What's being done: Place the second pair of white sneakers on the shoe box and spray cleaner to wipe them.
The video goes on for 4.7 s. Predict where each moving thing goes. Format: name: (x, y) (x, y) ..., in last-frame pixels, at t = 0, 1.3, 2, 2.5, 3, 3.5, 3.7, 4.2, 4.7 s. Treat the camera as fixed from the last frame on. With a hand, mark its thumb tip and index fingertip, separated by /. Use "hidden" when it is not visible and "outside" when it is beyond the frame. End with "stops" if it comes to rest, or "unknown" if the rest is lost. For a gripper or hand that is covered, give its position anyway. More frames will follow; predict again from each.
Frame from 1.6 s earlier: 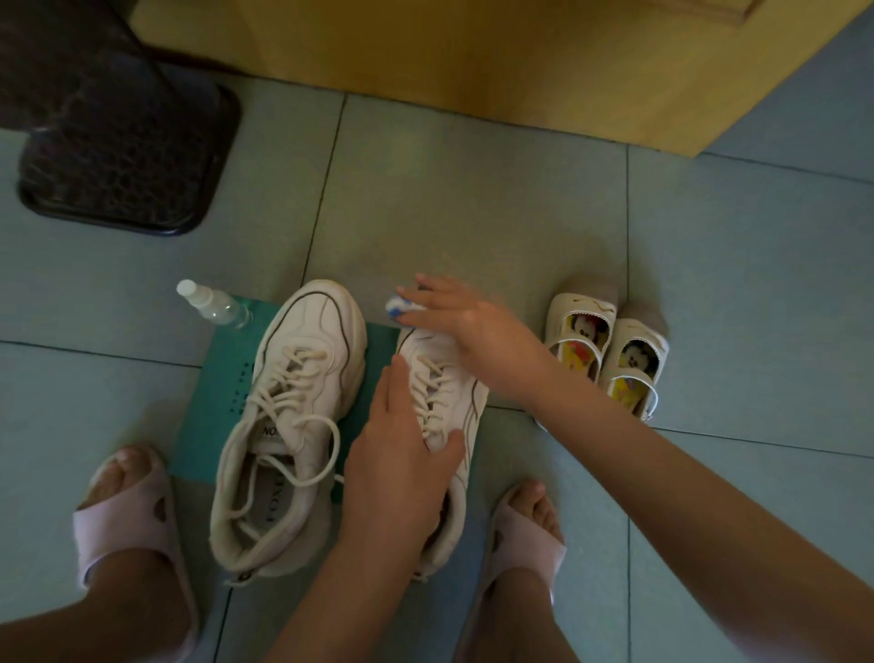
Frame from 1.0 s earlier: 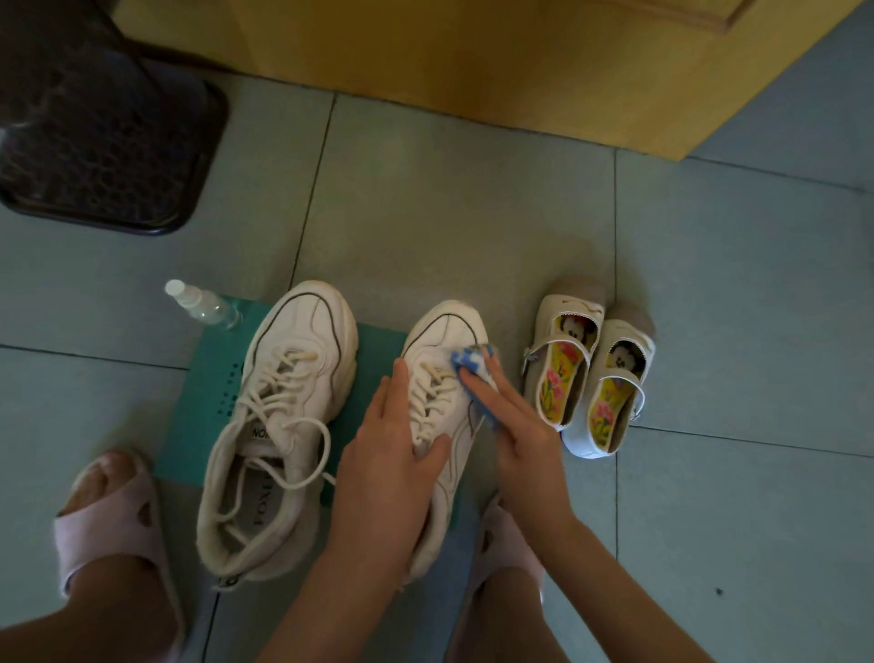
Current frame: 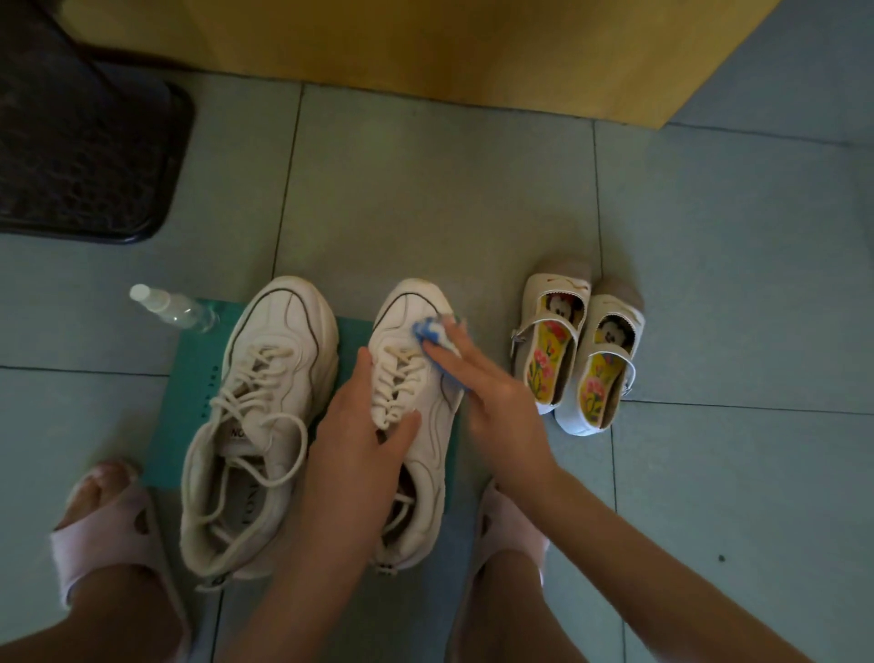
blue and white cloth: (436, 336) (435, 387) (432, 553) (365, 629) (370, 440) (272, 277) (330, 245) (418, 303) (406, 364)
white sneaker: (412, 417) (409, 420) (408, 424) (411, 424) (355, 537) (390, 433) (394, 436) stops
left hand: (414, 406)/(368, 335) (401, 389)/(365, 339) (393, 388)/(361, 345) (406, 390)/(367, 345) (333, 413)/(381, 390) (284, 270)/(281, 259) (339, 254)/(348, 236) (398, 302)/(411, 274) (383, 368)/(398, 340)
right hand: (464, 384)/(431, 336) (450, 430)/(418, 371) (428, 582)/(416, 513) (360, 638)/(370, 582) (352, 467)/(431, 366) (338, 400)/(425, 348) (381, 405)/(434, 347) (396, 412)/(451, 361) (392, 407)/(435, 364)

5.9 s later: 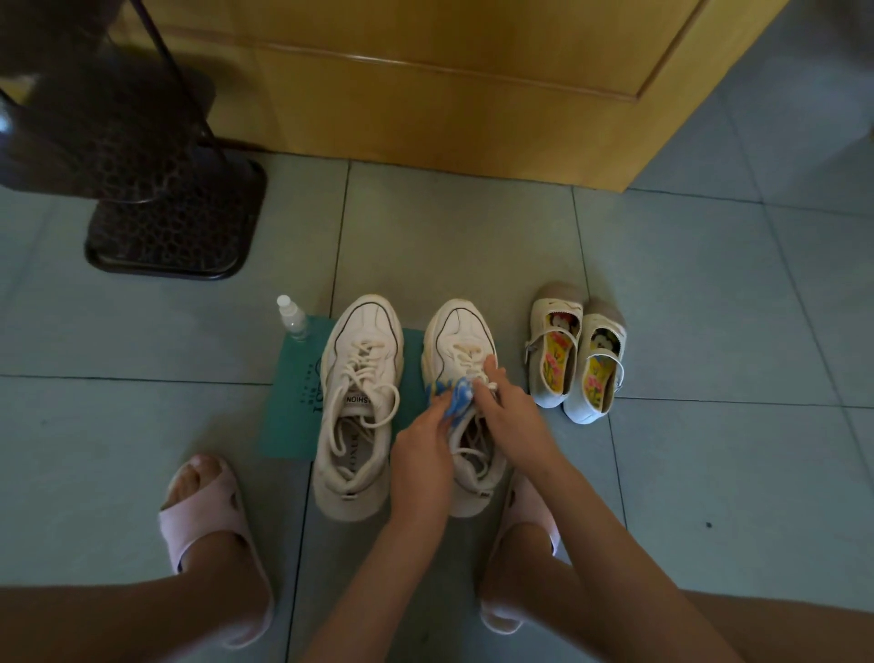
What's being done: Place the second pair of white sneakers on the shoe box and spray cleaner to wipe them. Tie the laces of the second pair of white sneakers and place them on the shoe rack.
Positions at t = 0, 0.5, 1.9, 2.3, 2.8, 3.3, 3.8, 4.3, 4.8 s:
blue and white cloth: (457, 399) (442, 469) (465, 582) (510, 592) (468, 556) (501, 558) (183, 433) (273, 407) (237, 451)
left hand: (444, 413)/(453, 384) (434, 468)/(442, 443) (459, 538)/(474, 535) (440, 485)/(447, 454) (467, 463)/(479, 447) (470, 444)/(484, 439) (268, 367)/(264, 365) (297, 402)/(287, 395) (316, 362)/(307, 365)
right hand: (472, 379)/(484, 353) (468, 376)/(482, 356) (447, 543)/(457, 521) (494, 507)/(513, 475) (469, 525)/(474, 511) (487, 512)/(508, 494) (442, 390)/(423, 373) (460, 332)/(436, 326) (381, 407)/(381, 381)

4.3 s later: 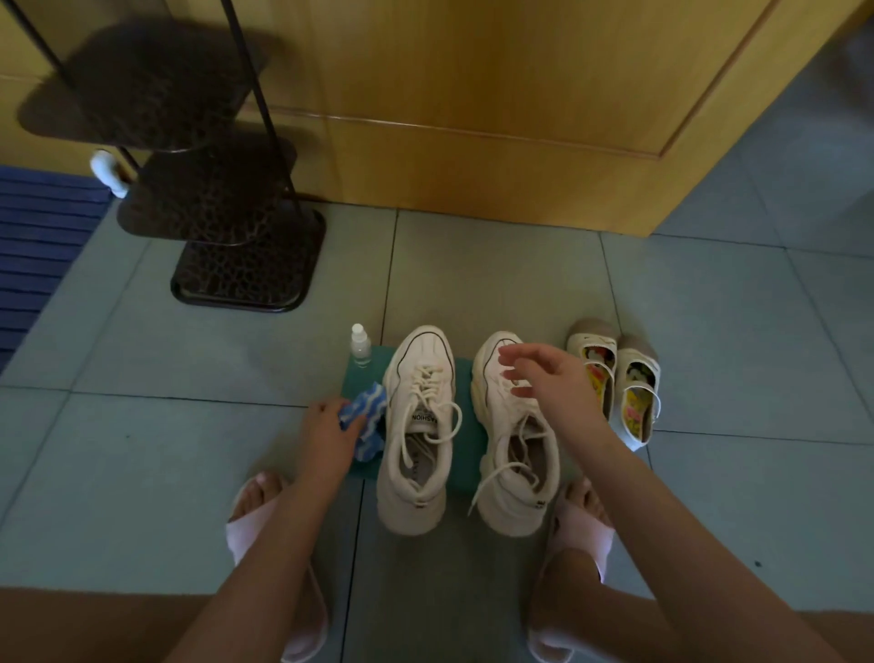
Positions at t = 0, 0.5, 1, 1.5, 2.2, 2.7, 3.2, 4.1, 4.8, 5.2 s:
blue and white cloth: (365, 416) (375, 436) stops
white shoelace: (427, 396) (427, 395) (425, 394) (426, 370) (426, 381) (428, 380) (431, 382) (422, 368) (423, 378) (422, 376)
left hand: (362, 421)/(351, 415) (390, 381)/(380, 385) (397, 385)/(395, 390) (407, 349)/(422, 330) (419, 378)/(410, 362) (413, 356)/(417, 357) (429, 359)/(428, 357) (422, 346)/(436, 346) (422, 371)/(424, 356) (415, 372)/(420, 356)
right hand: (519, 357)/(499, 350) (448, 423)/(447, 400) (466, 387)/(458, 396) (467, 317)/(470, 328) (435, 370)/(437, 383) (454, 350)/(449, 368) (444, 325)/(441, 338) (452, 348)/(453, 328) (450, 360)/(439, 358) (435, 373)/(423, 364)

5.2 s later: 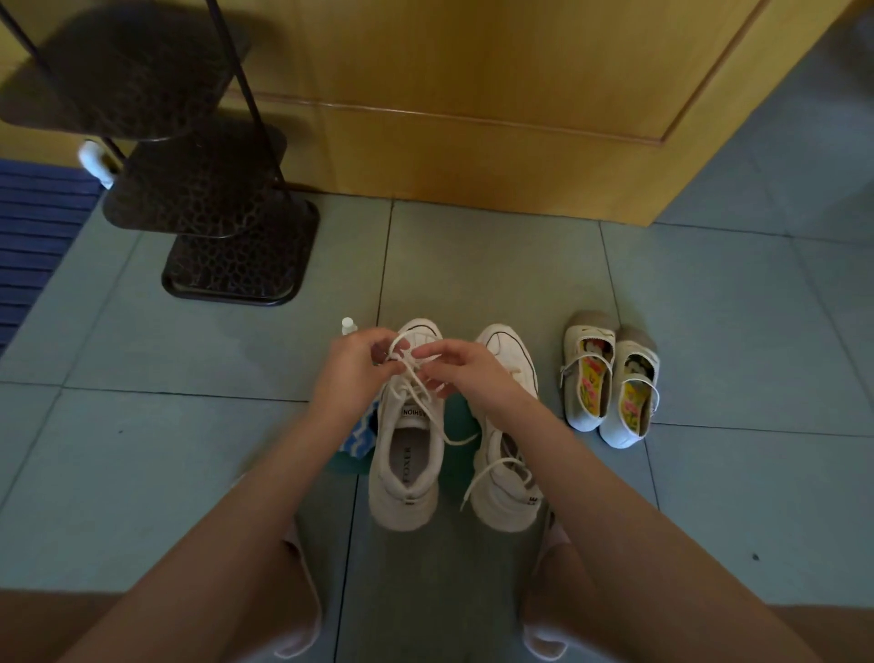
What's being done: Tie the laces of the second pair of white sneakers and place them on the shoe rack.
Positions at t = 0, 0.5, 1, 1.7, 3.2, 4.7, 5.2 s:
white shoelace: (414, 370) (416, 370) (423, 360) (416, 388) (422, 371) stops
left hand: (406, 367)/(411, 351) (418, 360)/(416, 347) (412, 362)/(415, 354) (367, 379)/(367, 390) (423, 366)/(436, 373) (416, 375)/(419, 361) (420, 370)/(423, 356)
right hand: (425, 368)/(413, 358) (428, 368)/(418, 358) (511, 339)/(495, 329) (480, 385)/(475, 385) (420, 344)/(421, 327) (428, 378)/(418, 371) (423, 377)/(415, 367)

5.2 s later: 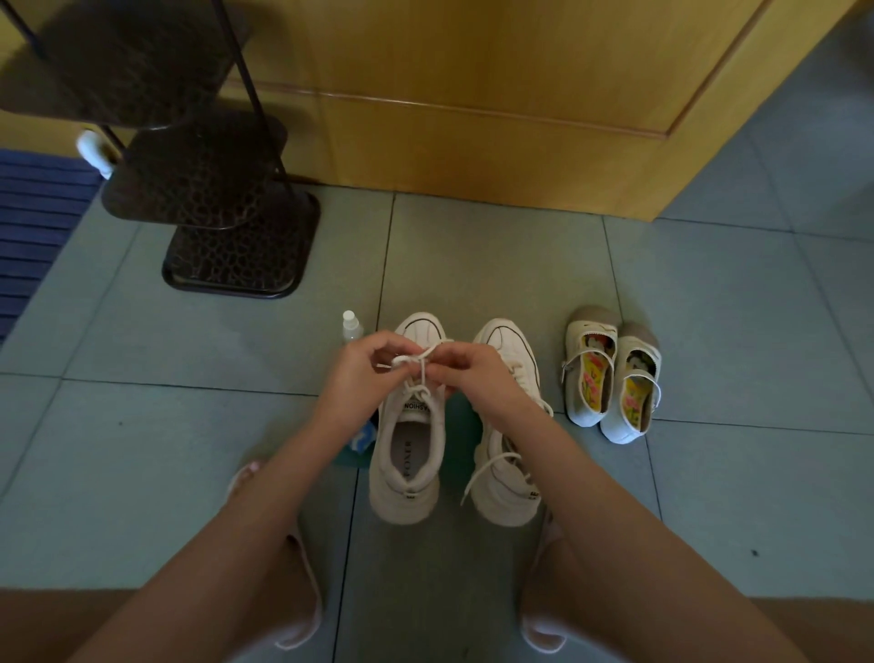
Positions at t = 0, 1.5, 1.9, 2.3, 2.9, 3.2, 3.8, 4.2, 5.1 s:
white shoelace: (418, 364) (415, 397) (464, 400) stops
white shoelace: hidden hidden (516, 390) (531, 399) (536, 398) (539, 395) (536, 395) (527, 392) (526, 385)
left hand: (421, 363)/(425, 350) (354, 378)/(352, 376) (490, 382)/(499, 373) (524, 397)/(528, 385) (524, 392)/(520, 388) (525, 387)/(523, 391) (528, 391)/(526, 387) (505, 360)/(512, 366) (511, 340)/(527, 338)
right hand: (425, 370)/(417, 361) (482, 384)/(473, 371) (535, 385)/(542, 389) (546, 389)/(546, 395) (560, 373)/(567, 380) (538, 403)/(535, 396) (533, 393)/(531, 398) (540, 380)/(535, 387) (540, 367)/(535, 359)

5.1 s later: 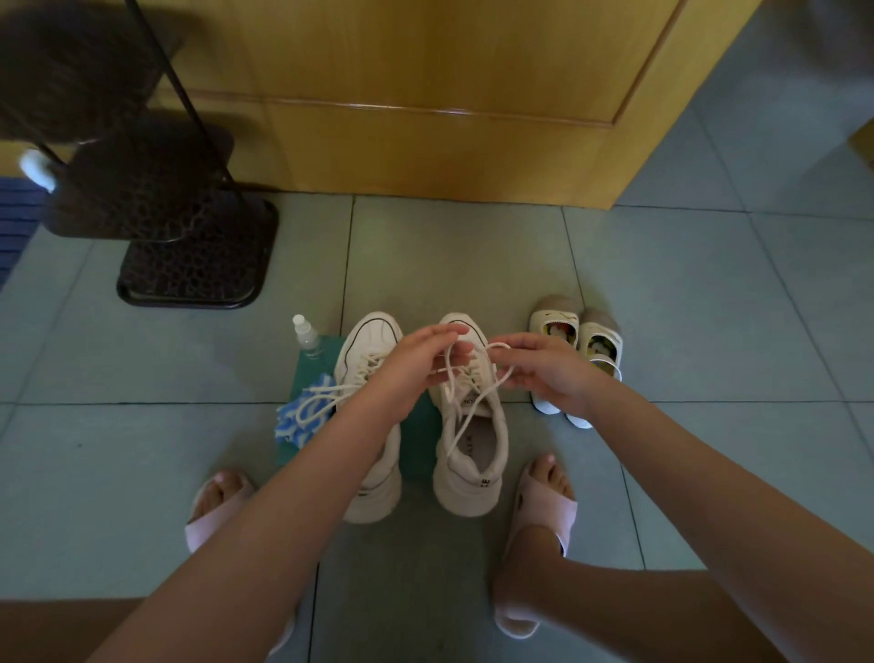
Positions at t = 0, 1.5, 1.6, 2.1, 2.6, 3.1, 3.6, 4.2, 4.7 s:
left hand: (456, 333)/(472, 330) (440, 374)/(439, 383) (463, 383)/(456, 379) (446, 350)/(444, 379) (441, 335)/(462, 346) (499, 368)/(498, 373) (484, 351)/(495, 368) (480, 364)/(485, 356) (477, 361)/(475, 349)
right hand: (488, 358)/(484, 350) (521, 398)/(517, 391) (499, 392)/(496, 375) (521, 399)/(526, 409) (502, 373)/(512, 376) (481, 344)/(484, 342) (484, 359)/(484, 353) (485, 375)/(482, 373) (485, 375)/(476, 367)

